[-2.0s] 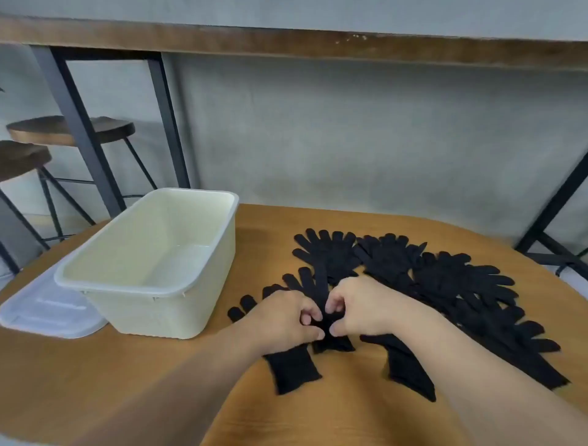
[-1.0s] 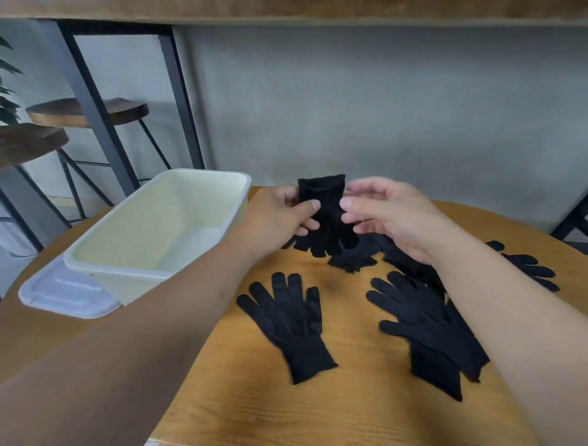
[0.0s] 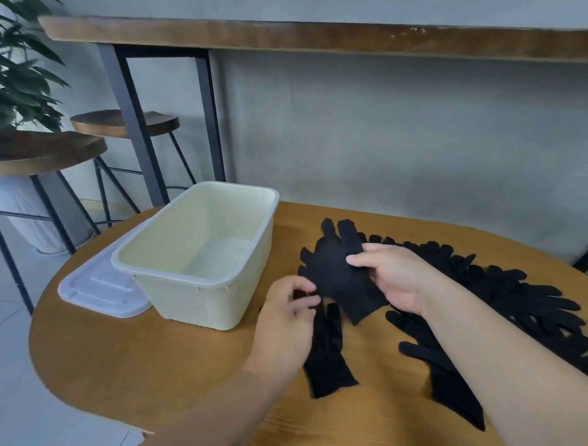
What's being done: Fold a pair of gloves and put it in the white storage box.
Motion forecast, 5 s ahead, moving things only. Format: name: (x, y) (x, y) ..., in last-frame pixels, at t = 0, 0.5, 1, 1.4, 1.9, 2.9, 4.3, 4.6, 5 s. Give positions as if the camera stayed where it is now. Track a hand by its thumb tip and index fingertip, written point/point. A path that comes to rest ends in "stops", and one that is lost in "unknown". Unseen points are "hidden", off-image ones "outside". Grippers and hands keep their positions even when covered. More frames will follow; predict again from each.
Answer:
black knit glove: (339, 271) (360, 268) (313, 291) (316, 314) (316, 325) (323, 333) (331, 335) (331, 333) (336, 328)
left hand: (303, 305)/(319, 287) (318, 269)/(307, 274) (303, 269)/(319, 273) (295, 298)/(293, 288) (297, 312)/(280, 269) (323, 380)/(331, 366) (301, 294)/(297, 287) (330, 292)/(320, 287) (344, 277)/(341, 276)
right hand: (346, 263)/(337, 258) (362, 256)/(351, 255) (331, 267)/(336, 280) (327, 328)/(333, 327) (321, 355)/(336, 358) (323, 373)/(332, 361) (336, 379)/(334, 381) (335, 377)/(328, 375) (336, 367)/(321, 360)

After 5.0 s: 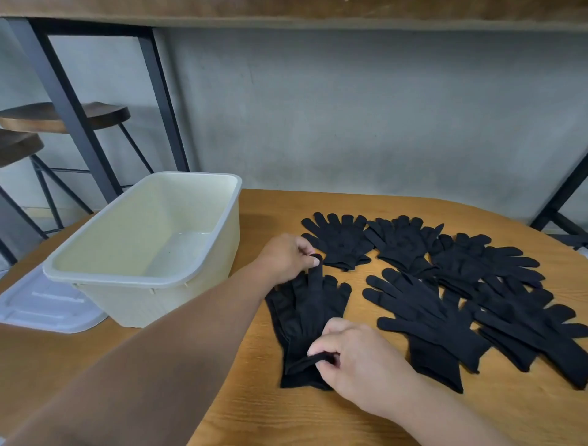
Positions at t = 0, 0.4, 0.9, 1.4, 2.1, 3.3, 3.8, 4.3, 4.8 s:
black knit glove: (312, 313) (314, 316) (305, 316) (302, 319) (292, 317) (284, 314) (287, 320) (288, 323) (289, 316)
black knit glove: (296, 375) (296, 375) (303, 334) (303, 341) (295, 333) (284, 329) (287, 328) (288, 329) (289, 320)
left hand: (318, 259)/(314, 259) (302, 283)/(307, 282) (302, 368)/(309, 349) (309, 387)/(310, 348) (296, 334)/(296, 334) (289, 346)/(289, 317) (279, 314)/(281, 300) (285, 322)/(284, 313) (285, 289)/(281, 297)
right hand: (314, 353)/(299, 348) (306, 382)/(299, 347) (305, 381)/(301, 354) (314, 362)/(300, 350) (302, 328)/(303, 335) (291, 342)/(284, 317) (295, 313)/(300, 310) (298, 328)/(288, 315) (298, 298)/(294, 300)

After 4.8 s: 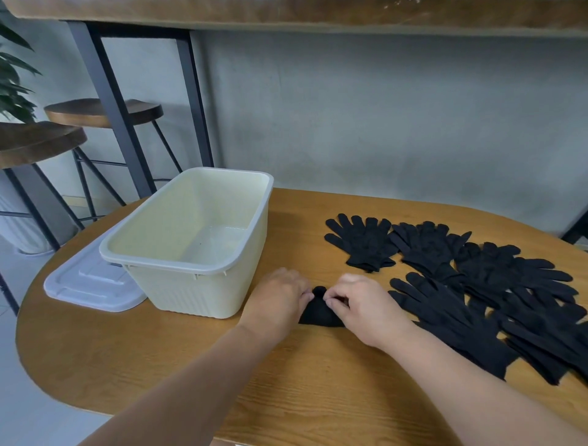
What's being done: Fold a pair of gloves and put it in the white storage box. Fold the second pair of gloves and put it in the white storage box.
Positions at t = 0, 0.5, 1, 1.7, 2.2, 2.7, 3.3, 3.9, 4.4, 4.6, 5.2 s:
black knit glove: (317, 311) (321, 322) (332, 300) (234, 175) (221, 211) (238, 235) (236, 240) (222, 229) stops
black knit glove: (317, 315) (321, 327) (332, 300) (234, 175) (221, 211) (238, 235) (236, 240) (222, 229) stops
black knit glove: (364, 242) (364, 242) (364, 242) (364, 242) (364, 242) (364, 242) (364, 242) (364, 242) (364, 242) (364, 242) (369, 228)
left hand: (313, 285)/(308, 292) (321, 308)/(314, 311) (313, 301)/(320, 300) (210, 171)/(220, 165) (203, 208)/(209, 200) (218, 218)/(219, 219) (217, 223)/(220, 226) (201, 170)/(194, 177) (355, 185)/(351, 189) (359, 242)/(359, 248) (327, 249)/(333, 252)
right hand: (326, 294)/(320, 296) (322, 310)/(314, 305) (343, 302)/(334, 300) (251, 175)/(245, 172) (229, 205)/(230, 202) (247, 227)/(248, 227) (248, 223)/(250, 228) (229, 172)/(237, 181) (362, 177)/(370, 187) (384, 231)/(387, 239) (383, 224)/(373, 227)

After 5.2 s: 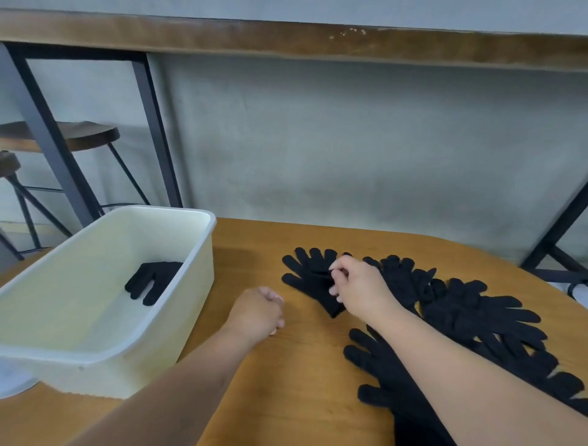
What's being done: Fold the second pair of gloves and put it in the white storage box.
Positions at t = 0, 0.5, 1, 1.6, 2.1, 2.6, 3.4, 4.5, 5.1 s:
black knit glove: (322, 274) (269, 346) (232, 417) (232, 417) (232, 417) (234, 426) (249, 427) (243, 404) (238, 409)
black knit glove: (312, 287) (312, 287) (315, 278) (258, 329) (260, 345) (269, 360) (268, 375) (259, 367) (256, 373)
left hand: (277, 298)/(284, 301) (242, 344)/(251, 336) (265, 350)/(265, 337) (237, 347)/(240, 343) (248, 353)/(248, 342) (243, 370)/(255, 367) (263, 413)/(272, 400) (253, 369)/(254, 369) (258, 403)/(262, 374)
right hand: (338, 267)/(328, 270) (277, 389)/(272, 400) (340, 293)/(333, 292) (279, 339)/(279, 345) (272, 403)/(275, 405) (259, 408)/(258, 372) (277, 417)/(268, 399) (272, 363)/(279, 370) (263, 407)/(260, 376)

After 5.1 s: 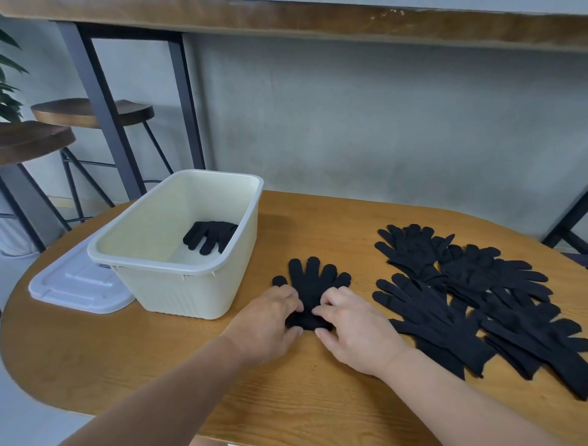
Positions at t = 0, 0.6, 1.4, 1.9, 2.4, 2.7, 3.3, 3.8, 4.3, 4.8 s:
black knit glove: (310, 303) (311, 302) (314, 306) (313, 305) (315, 297) (324, 289) (329, 273) (279, 166) (206, 206) (210, 240)
black knit glove: (311, 294) (311, 299) (314, 307) (312, 307) (314, 299) (322, 294) (327, 285) (280, 186) (208, 217) (212, 248)
left hand: (308, 322)/(309, 304) (304, 294)/(307, 297) (313, 298)/(312, 296) (313, 294)/(309, 288) (311, 297)/(313, 284) (317, 273)/(314, 268) (316, 277)/(323, 264) (262, 171)/(269, 169) (189, 200)/(194, 206) (189, 244)/(200, 232)
right hand: (312, 324)/(306, 306) (319, 298)/(313, 303) (318, 297)/(314, 290) (313, 299)/(308, 293) (323, 296)/(322, 294) (331, 275)/(322, 277) (334, 277)/(333, 284) (284, 157)/(282, 160) (223, 204)/(222, 207) (220, 234)/(215, 225)

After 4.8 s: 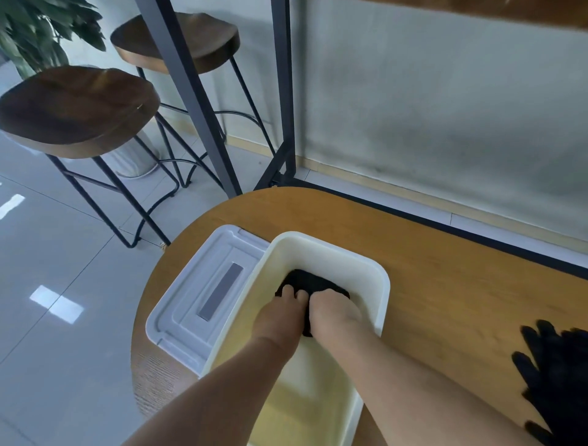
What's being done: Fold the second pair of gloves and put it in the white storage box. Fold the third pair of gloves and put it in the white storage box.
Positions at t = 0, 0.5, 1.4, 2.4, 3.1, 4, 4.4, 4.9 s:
black knit glove: (307, 317) (308, 324) (292, 304) stops
black knit glove: (307, 317) (308, 324) (292, 304) stops
left hand: (285, 325)/(297, 301) (286, 322)/(293, 303) (420, 301)/(424, 308) outside outside outside outside outside
right hand: (320, 321)/(318, 323) (320, 322)/(321, 322) (426, 297)/(429, 313) outside outside outside outside outside

